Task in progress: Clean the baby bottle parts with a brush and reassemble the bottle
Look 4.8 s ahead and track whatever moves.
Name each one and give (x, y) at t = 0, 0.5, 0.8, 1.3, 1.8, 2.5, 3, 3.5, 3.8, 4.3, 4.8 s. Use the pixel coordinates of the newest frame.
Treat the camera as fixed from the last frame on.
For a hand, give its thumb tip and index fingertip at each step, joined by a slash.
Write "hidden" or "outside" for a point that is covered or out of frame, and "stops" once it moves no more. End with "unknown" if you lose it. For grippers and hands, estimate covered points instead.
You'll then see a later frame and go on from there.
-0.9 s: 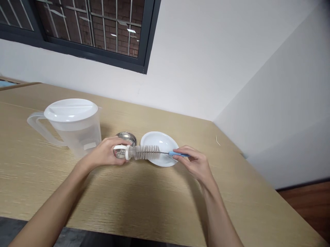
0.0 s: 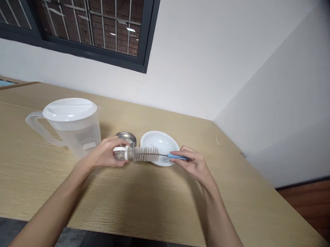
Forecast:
right hand: (173, 159)/(170, 154) (173, 155)/(168, 146) (172, 156)/(166, 151) (170, 158)/(165, 158) (171, 159)/(168, 162) (171, 157)/(170, 160) (167, 160)/(170, 156) (172, 156)/(171, 151) (169, 159)/(168, 154) (167, 159)/(167, 160) (169, 157)/(170, 157)

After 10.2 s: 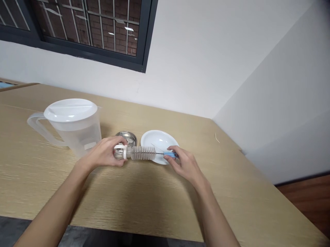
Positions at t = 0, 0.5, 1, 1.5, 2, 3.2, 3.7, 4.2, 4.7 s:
clear baby bottle with white handles: (122, 152) (123, 153) (124, 154) (124, 154) (122, 153) (124, 156) (121, 160) (124, 159) (125, 157)
bottle brush with blue handle: (155, 153) (156, 152) (157, 154) (156, 156) (157, 153) (162, 156) (165, 161) (166, 158) (167, 159)
left hand: (123, 159)/(127, 147) (124, 160)/(127, 147) (124, 160)/(129, 148) (124, 160)/(130, 148) (124, 161)/(127, 148) (126, 164)/(130, 151) (124, 171)/(128, 158) (128, 170)/(131, 156) (128, 166)/(131, 152)
right hand: (167, 157)/(168, 152) (169, 155)/(170, 151) (169, 156)/(170, 156) (167, 156)/(168, 157) (172, 156)/(174, 149) (180, 150)/(183, 160) (187, 167)/(181, 160) (184, 161)/(182, 155) (181, 157)/(185, 159)

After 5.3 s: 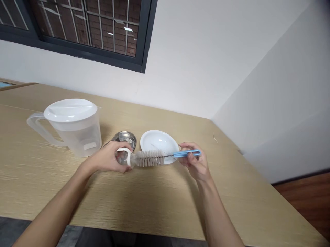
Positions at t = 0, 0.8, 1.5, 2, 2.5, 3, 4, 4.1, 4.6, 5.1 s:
clear baby bottle with white handles: (125, 158) (127, 154) (122, 155) (123, 148) (161, 138) (168, 143) (166, 138) (166, 143) (166, 139) (164, 140)
bottle brush with blue handle: (166, 156) (165, 151) (179, 148) (198, 139) (202, 141) stops
left hand: (129, 168)/(131, 155) (128, 161)/(132, 148) (126, 162)/(127, 150) (128, 156)/(126, 144) (154, 141)/(158, 135) (159, 139)/(163, 141) (155, 139)/(161, 139) (155, 138)/(160, 139) (153, 138)/(161, 136) (153, 141)/(160, 137)
right hand: (188, 153)/(181, 147) (183, 145)/(184, 155) (197, 139)/(200, 150) (218, 138)/(214, 148) (222, 143)/(213, 150) stops

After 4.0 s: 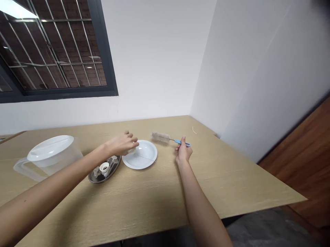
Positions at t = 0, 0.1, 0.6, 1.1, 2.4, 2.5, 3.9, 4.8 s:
clear baby bottle with white handles: (130, 148) (130, 151) (130, 148) (130, 149) (126, 146) (123, 146) (122, 180) (123, 181)
bottle brush with blue handle: (171, 140) (171, 140) (170, 140) (170, 141) (159, 145) (159, 145) (157, 151) (157, 151)
left hand: (129, 150)/(134, 149) (129, 150)/(133, 149) (128, 150)/(133, 146) (128, 152)/(133, 148) (130, 152)/(129, 141) (129, 152)/(126, 141) (125, 185)/(120, 168) (57, 158)/(59, 176)
right hand: (184, 136)/(181, 145) (184, 136)/(181, 145) (185, 136)/(182, 144) (184, 136)/(181, 144) (165, 146)/(167, 149) (164, 146)/(166, 149) (167, 144)/(165, 148) (165, 141)/(165, 148)

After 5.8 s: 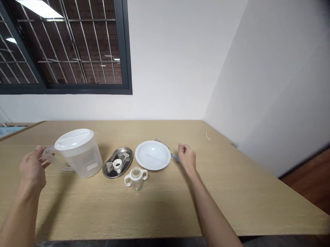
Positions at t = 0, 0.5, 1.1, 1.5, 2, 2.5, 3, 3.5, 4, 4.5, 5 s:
clear bottle nipple with weighted straw: (125, 159) (125, 159) (125, 159) (125, 159) (125, 159) (125, 159) (125, 159) (125, 158) (125, 157) (120, 150) (123, 151)

